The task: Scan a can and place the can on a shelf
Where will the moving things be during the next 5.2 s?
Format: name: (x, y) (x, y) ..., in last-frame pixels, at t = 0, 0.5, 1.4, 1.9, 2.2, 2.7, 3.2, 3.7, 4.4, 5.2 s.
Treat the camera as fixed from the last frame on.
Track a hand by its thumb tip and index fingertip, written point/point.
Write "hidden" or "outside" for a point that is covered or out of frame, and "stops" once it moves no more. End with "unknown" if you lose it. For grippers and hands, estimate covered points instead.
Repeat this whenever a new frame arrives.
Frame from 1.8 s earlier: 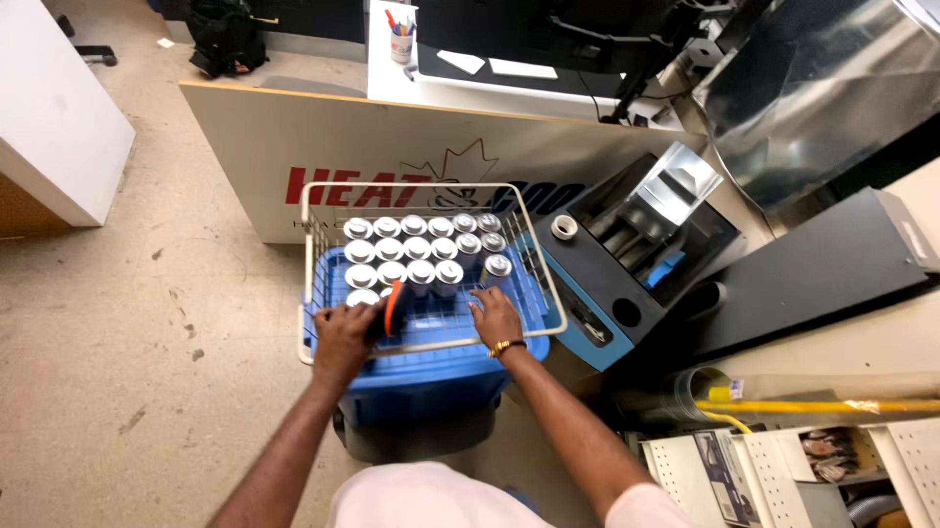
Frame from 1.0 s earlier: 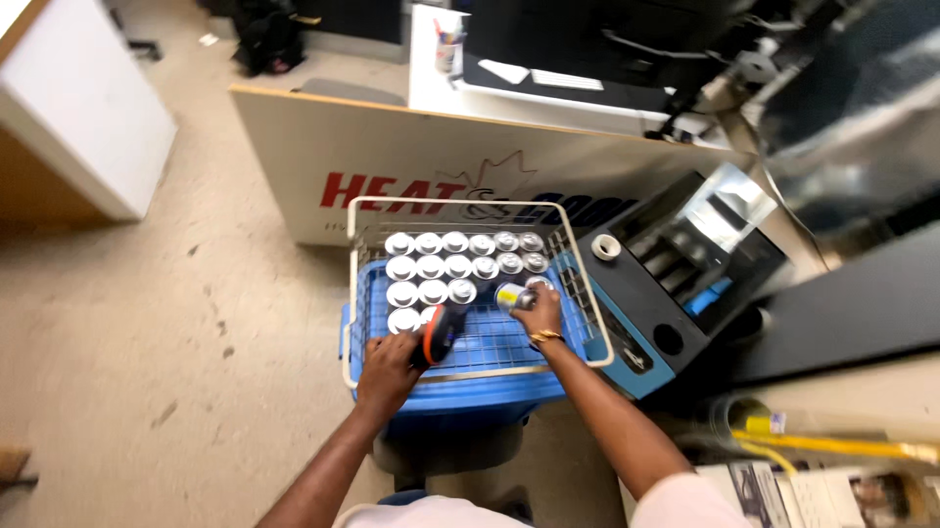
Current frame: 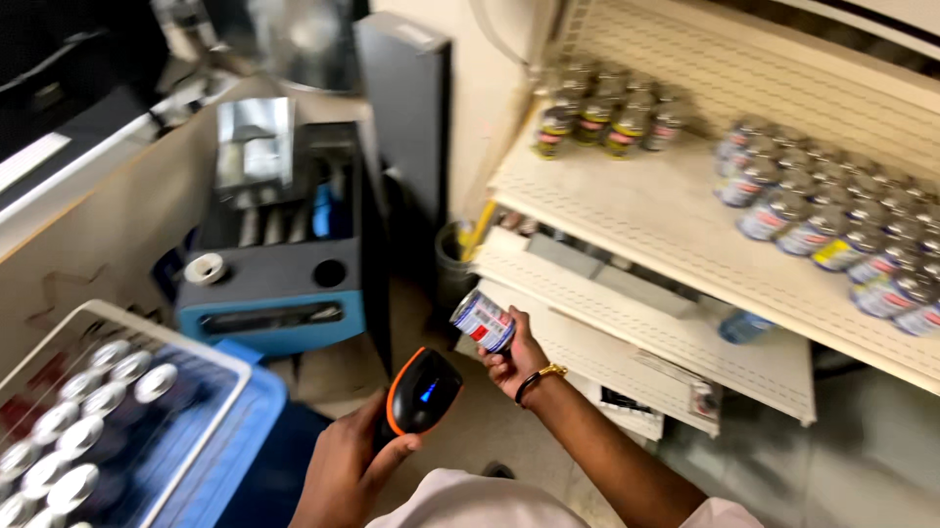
black and orange barcode scanner: (423, 392) (490, 342) (496, 262) (518, 269) (530, 273) (559, 264) (499, 249) (275, 428) outside outside
small can with blue and white label: (483, 321) (563, 280) (717, 227) (746, 227) (847, 290) (853, 272) (873, 277) stops
small can with blue and white label: (163, 387) (163, 387) (163, 387) (163, 387) (163, 387) (163, 387) (163, 387) (163, 387) (166, 393) (181, 398)
left hand: (422, 436)/(408, 412) (493, 380)/(474, 348) (486, 286)/(485, 268) unknown
right hand: (509, 305)/(481, 329) (574, 274)/(570, 288) (691, 243)/(735, 221) (725, 249)/(753, 223) (818, 310)/(857, 284) (837, 293)/(865, 260) (628, 233)/(633, 207) (438, 342)/(427, 316) (196, 388)/(163, 402) (173, 383)/(197, 379)

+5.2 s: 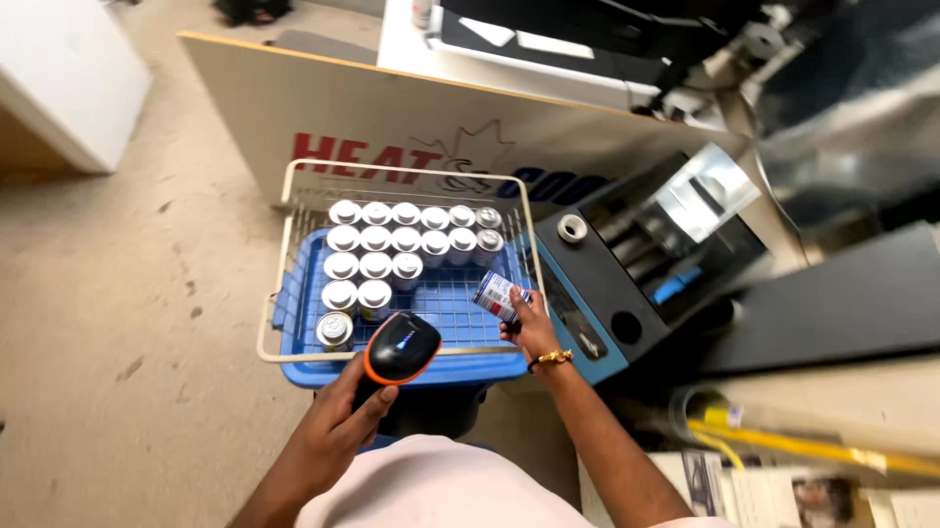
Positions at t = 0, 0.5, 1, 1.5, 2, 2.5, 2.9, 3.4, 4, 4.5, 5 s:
black and orange barcode scanner: (401, 348) (423, 388) (477, 457) outside outside outside outside (403, 334) (336, 289) (342, 293) (408, 359)
small can with blue and white label: (499, 296) (533, 363) outside outside outside outside stops
small can with blue and white label: (374, 299) (374, 299) hidden hidden hidden hidden hidden hidden (372, 309) (421, 311) (526, 375)
left hand: (394, 390)/(405, 354) (401, 424)/(429, 388) (440, 476)/(464, 451) outside outside outside outside (396, 374)/(395, 347) (344, 323)/(338, 306) (345, 330)/(339, 314) (374, 387)/(411, 352)
right hand: (512, 289)/(512, 293) (551, 363)/(553, 362) outside outside outside outside outside (521, 414)/(533, 388) (390, 333)/(376, 307) (438, 314)/(453, 311) (551, 375)/(513, 372)

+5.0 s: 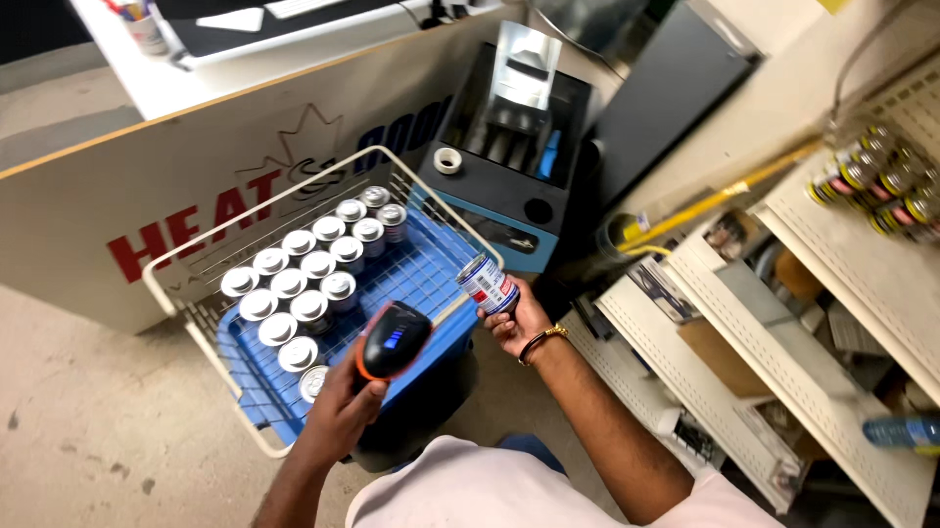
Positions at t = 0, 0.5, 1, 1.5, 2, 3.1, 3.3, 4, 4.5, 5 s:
black and orange barcode scanner: (394, 340) (501, 349) (628, 352) (796, 346) (824, 271) (711, 279) (668, 283) (372, 343) (326, 383) (404, 350)
small can with blue and white label: (489, 286) (564, 300) (814, 349) outside outside outside stops
small can with grey and white label: (392, 221) (392, 221) (392, 221) (392, 221) (392, 221) (392, 221) (392, 221) (392, 221) (397, 215) (466, 256)
left hand: (385, 381)/(390, 335) (497, 387)/(483, 373) (620, 384)/(610, 353) (800, 369)/(779, 347) (825, 290)/(810, 275) (716, 309)/(700, 290) (676, 313)/(667, 319) (391, 370)/(385, 365) (345, 412)/(328, 385) (414, 388)/(409, 364)
right hand: (505, 275)/(476, 295) (586, 289)/(552, 307) (793, 355)/(818, 345) (921, 337)/outside (929, 252)/outside (828, 285)/(837, 269) (762, 303)/(764, 282) (470, 287)/(460, 274) (396, 220)/(384, 212) (478, 256)/(472, 253)

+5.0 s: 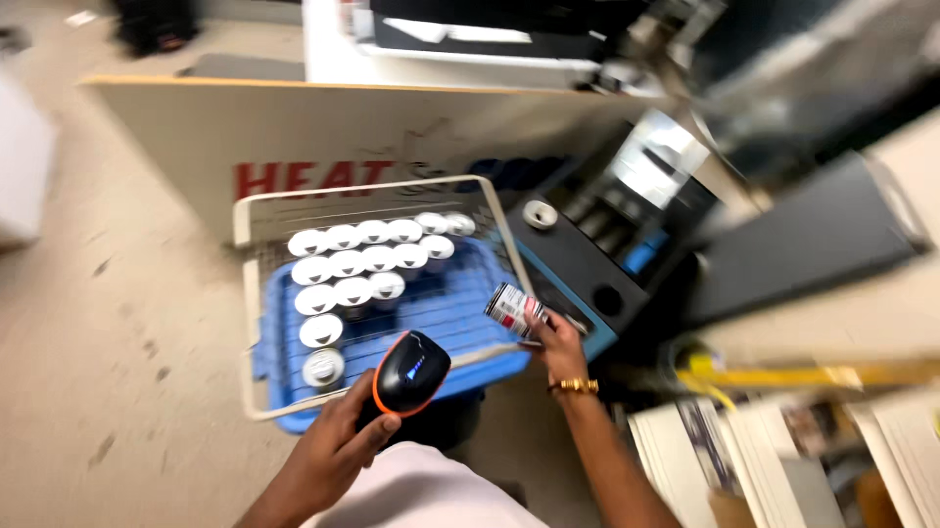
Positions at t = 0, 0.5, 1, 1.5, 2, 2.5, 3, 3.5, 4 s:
black and orange barcode scanner: (410, 373) (595, 437) (762, 523) (886, 512) (931, 475) (836, 465) (661, 459) (375, 394) (239, 381)
small can with grey and white label: (515, 309) (689, 446) outside outside outside outside stops
left hand: (400, 415)/(409, 389) (576, 463)/(578, 460) outside/(749, 509) (873, 527)/(865, 517) (917, 489)/(915, 480) (819, 492)/(804, 484) (662, 509)/(646, 473) (381, 444)/(372, 404) (240, 425)/(245, 416)
right hand: (527, 314)/(524, 308) (681, 453)/(672, 437) outside outside outside outside/(917, 509) (730, 488)/(743, 456) (471, 372)/(470, 350) (336, 394)/(323, 361)

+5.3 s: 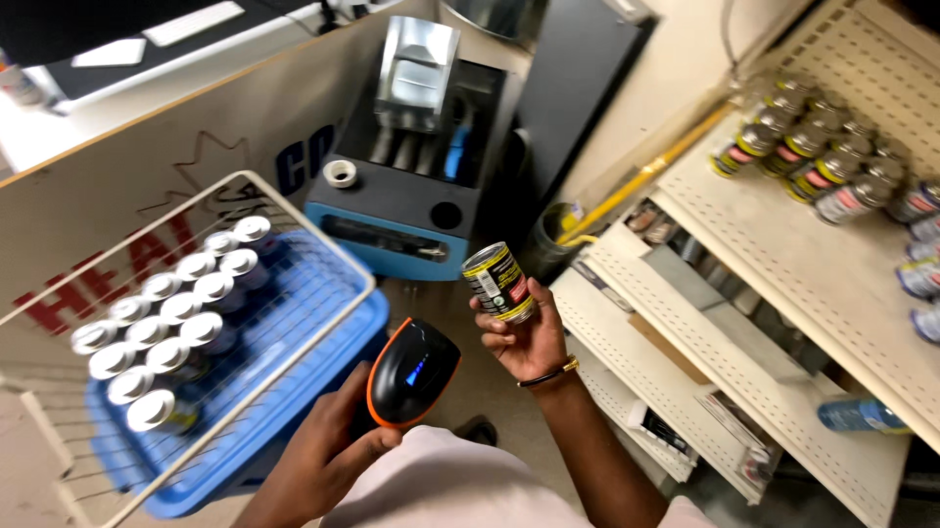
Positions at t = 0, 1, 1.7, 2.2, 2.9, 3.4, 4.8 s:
black and orange barcode scanner: (413, 373) (645, 282) (669, 227) (572, 305) (262, 446) (156, 395) (543, 364)
small can with yellow and black label: (499, 285) (731, 277) (765, 170) (792, 175) stops
small can with blue and white label: (244, 268) (244, 268) (244, 268) (244, 268) (244, 268) (266, 260) (613, 327)
left hand: (406, 432)/(405, 390) (634, 312)/(605, 298) (674, 258)/(651, 249) (605, 346)/(574, 322) (302, 455)/(272, 458) (155, 418)/(168, 405) (530, 406)/(531, 376)
right hand: (528, 284)/(482, 286) (731, 289)/(747, 281) (739, 174)/(781, 147) (681, 235)/(692, 210) (380, 325)/(368, 303) (278, 271)/(251, 262) (652, 318)/(604, 325)

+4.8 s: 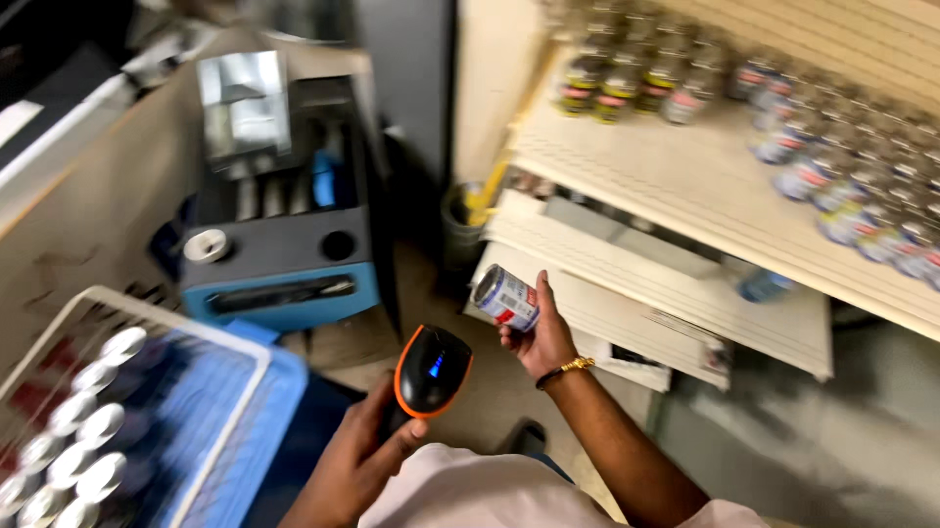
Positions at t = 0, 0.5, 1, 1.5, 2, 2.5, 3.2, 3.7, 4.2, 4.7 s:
black and orange barcode scanner: (432, 371) (607, 341) (603, 295) (594, 231) (595, 214) (591, 221) (407, 319) outside outside outside
small can with blue and white label: (507, 298) (649, 274) (691, 237) (755, 144) (744, 102) (763, 91) hidden hidden hidden hidden
small can with blue and white label: (109, 430) (109, 430) (109, 430) (109, 430) (109, 430) (109, 430) (109, 430) (109, 430) (140, 461) (178, 443)
left hand: (427, 421)/(428, 386) (616, 382)/(594, 373) (610, 334)/(593, 307) (597, 267)/(589, 243) (604, 244)/(589, 226) (609, 253)/(589, 246) (447, 346)/(421, 333) outside outside outside
right hand: (541, 273)/(505, 296) (652, 258)/(618, 279) (686, 234)/(670, 244) (729, 166)/(740, 155) (718, 135)/(714, 104) (742, 114)/(737, 86) (527, 280)/(510, 248) (293, 420)/(271, 401) (171, 443)/(132, 458) (184, 448)/(184, 408)

